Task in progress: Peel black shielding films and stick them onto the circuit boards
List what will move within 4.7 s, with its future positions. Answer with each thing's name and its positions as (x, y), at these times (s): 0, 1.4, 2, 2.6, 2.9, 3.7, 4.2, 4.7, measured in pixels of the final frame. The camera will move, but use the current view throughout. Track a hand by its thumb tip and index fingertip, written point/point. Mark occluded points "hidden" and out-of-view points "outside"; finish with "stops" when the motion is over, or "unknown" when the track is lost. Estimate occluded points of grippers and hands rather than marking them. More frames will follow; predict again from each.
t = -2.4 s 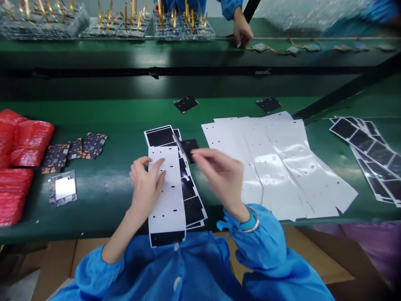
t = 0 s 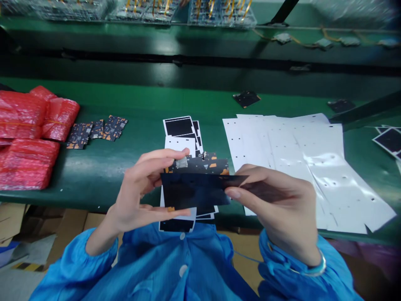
black shielding film: (197, 190) (218, 171) (211, 103) stops
circuit board: hidden (216, 170) (211, 103) stops
white backing sheet: (180, 150) (180, 150) (184, 178) (204, 158) (200, 158) (191, 150) (191, 148) (192, 155)
black shielding film: (176, 226) (176, 226) (176, 226) (197, 194) (194, 193) (187, 184) (191, 183) (221, 163)
left hand: (189, 218)/(177, 164) (194, 187)/(205, 186) (175, 178)/(168, 153) (182, 197)/(180, 200) (181, 201)/(178, 207) (184, 195)/(184, 201) (184, 196)/(184, 202) (169, 201)/(164, 185)
right hand: (221, 189)/(234, 192) (224, 170)/(230, 186) (199, 186)/(195, 179) (201, 181)/(215, 153) (197, 180)/(213, 152) (191, 199)/(187, 200) (193, 194)/(187, 198) (231, 173)/(230, 175)

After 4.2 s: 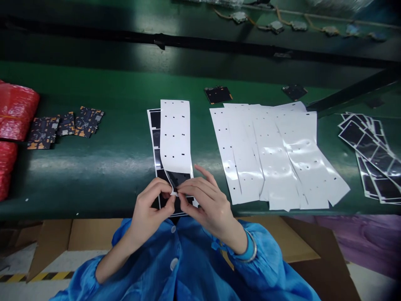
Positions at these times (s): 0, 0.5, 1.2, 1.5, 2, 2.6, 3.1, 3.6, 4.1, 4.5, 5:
white backing sheet: (175, 144) (177, 151) (177, 151) (177, 151) (177, 151) (177, 151) (177, 151) (177, 151) (177, 151) (178, 156) (227, 153)
black shielding film: (178, 180) (208, 157) (183, 164) (200, 159) (210, 161) (165, 207) (178, 202) (181, 197) (178, 180) (170, 77) (170, 77)
circuit board: (88, 121) (88, 121) (85, 118) (101, 128) (105, 139) (168, 174) hidden hidden (176, 176) (170, 77) (170, 77)
sheet of black films: (156, 150) (156, 150) (156, 150) (156, 150) (156, 150) (156, 150) (156, 150) (156, 150) (156, 150) (156, 150) (212, 160)
left hand: (172, 194)/(171, 201) (156, 200)/(149, 184) (112, 141)/(102, 123) (127, 143)/(112, 129) (96, 149)/(110, 129) (167, 210)/(165, 160) (171, 221)/(164, 152) (170, 224)/(166, 154) (162, 199)/(174, 184) (157, 110)/(147, 80) (167, 169)/(176, 148)
right hand: (181, 192)/(174, 197) (218, 168)/(217, 169) (199, 166)/(202, 170) (214, 167)/(218, 168) (221, 169)/(227, 170) (195, 187)/(205, 188) (204, 189)/(215, 191) (207, 189)/(219, 191) (201, 178)/(194, 184) (168, 202)/(165, 174) (228, 181)/(223, 167)

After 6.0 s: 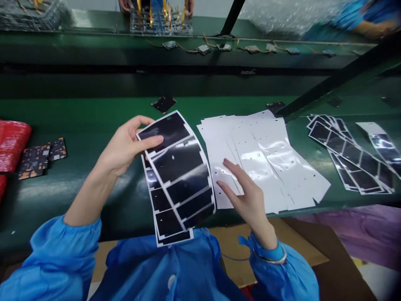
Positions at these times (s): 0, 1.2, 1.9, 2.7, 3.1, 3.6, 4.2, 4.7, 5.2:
sheet of black films: (180, 170) (157, 204) (157, 186) (156, 192) stops
black shielding film: (164, 132) (157, 165) (193, 117) (150, 173) (167, 166) (178, 168) (142, 198) (151, 197) (150, 197)
circuit board: (34, 161) (34, 161) (34, 161) (34, 161) (82, 162) (96, 170) (121, 179) (118, 182) (128, 179)
circuit board: (58, 149) (58, 149) (58, 149) (58, 149) (87, 152) (85, 161) stops
left hand: (168, 140)/(157, 129) (160, 182)/(163, 187) (147, 154)/(136, 145) (122, 172)/(112, 152) (96, 164)/(90, 157) (91, 182)/(87, 161) (143, 218)/(97, 167) (144, 225)/(98, 172) (142, 219)/(108, 176)
right hand: (217, 182)/(222, 162) (165, 179)/(159, 180) (209, 120)/(204, 125) (168, 169)/(170, 175) (187, 168)/(183, 170) (192, 171)/(198, 172) (170, 191)/(174, 197) (179, 193)/(185, 197) (180, 193)/(187, 199)

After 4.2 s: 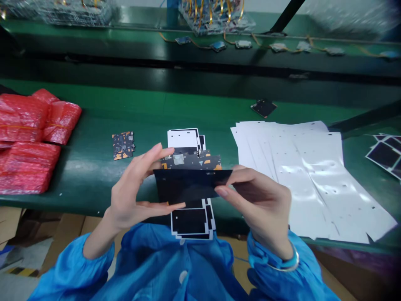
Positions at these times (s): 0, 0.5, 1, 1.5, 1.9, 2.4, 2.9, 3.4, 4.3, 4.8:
sheet of black films: (187, 201) (187, 201) (187, 201) (187, 201) (189, 179) (187, 180) (203, 183) (189, 196) (212, 192) (212, 193)
black shielding film: (191, 186) (200, 187) (199, 187) (205, 159) (286, 111) stops
circuit board: (190, 161) (196, 162) (206, 161) (207, 157) (286, 111) stops
black shielding film: (184, 154) (184, 154) (184, 154) (184, 154) (184, 154) (184, 154) (201, 155) (189, 163) (211, 160) (211, 169)
left hand: (181, 206)/(160, 147) (182, 212)/(163, 152) (180, 206)/(169, 157) (184, 167)/(196, 155) (179, 154)/(172, 130) (176, 154)/(174, 134) (193, 173)/(187, 169) (187, 178)/(190, 181) (178, 167)/(171, 156) (203, 177)/(203, 169)
right hand: (212, 186)/(220, 191) (221, 189)/(232, 194) (222, 189)/(234, 196) (227, 167)/(226, 183) (200, 180)/(195, 173) (196, 183)/(191, 172) (207, 162)/(227, 133) (195, 175)/(190, 175) (190, 167)/(191, 148) (202, 174)/(200, 153)

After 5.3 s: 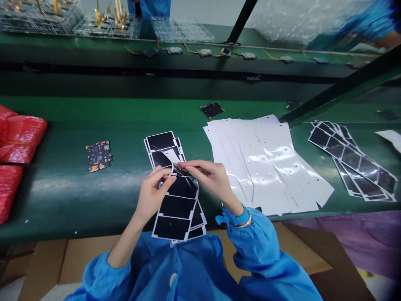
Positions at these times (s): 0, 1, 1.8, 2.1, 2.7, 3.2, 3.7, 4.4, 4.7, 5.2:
sheet of black films: (177, 196) (162, 199) (162, 195) stops
black shielding film: (183, 170) (156, 167) (184, 161) (185, 163) (151, 192) (160, 194) (162, 192) (162, 183) (162, 144) (146, 118)
circuit board: (99, 156) (99, 156) (107, 156) (103, 159) (139, 174) (142, 176) (151, 172) (161, 179) (161, 142) (146, 118)
left hand: (175, 176)/(177, 177) (164, 181)/(167, 182) (104, 158)/(99, 157) (99, 169)/(97, 148) (156, 204)/(135, 164) (158, 214)/(139, 165) (160, 213)/(145, 168) (157, 202)/(167, 192) (164, 156)/(172, 145) (34, 159)/(18, 150)
right hand: (183, 171)/(178, 170) (180, 172)/(176, 161) (201, 164)/(200, 166) (201, 166)/(203, 167) (179, 183)/(187, 186) (188, 189)/(196, 192) (187, 189)/(201, 193) (187, 184)/(190, 192) unknown

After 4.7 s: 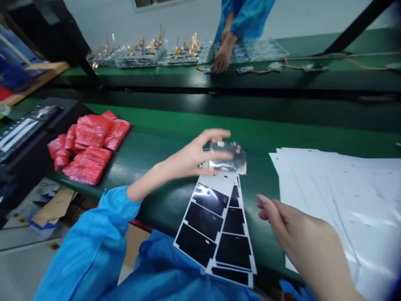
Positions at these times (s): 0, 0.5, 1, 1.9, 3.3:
black shielding film: (227, 159) (214, 131) stops
circuit board: (227, 157) (214, 131) stops
red bubble-wrap packet: (94, 127) (92, 129) (87, 133) (134, 161) (107, 194)
left hand: (219, 171)/(230, 161) (118, 146)/(112, 138) (123, 142)/(115, 130) (153, 157)/(150, 156) (158, 159)/(163, 162)

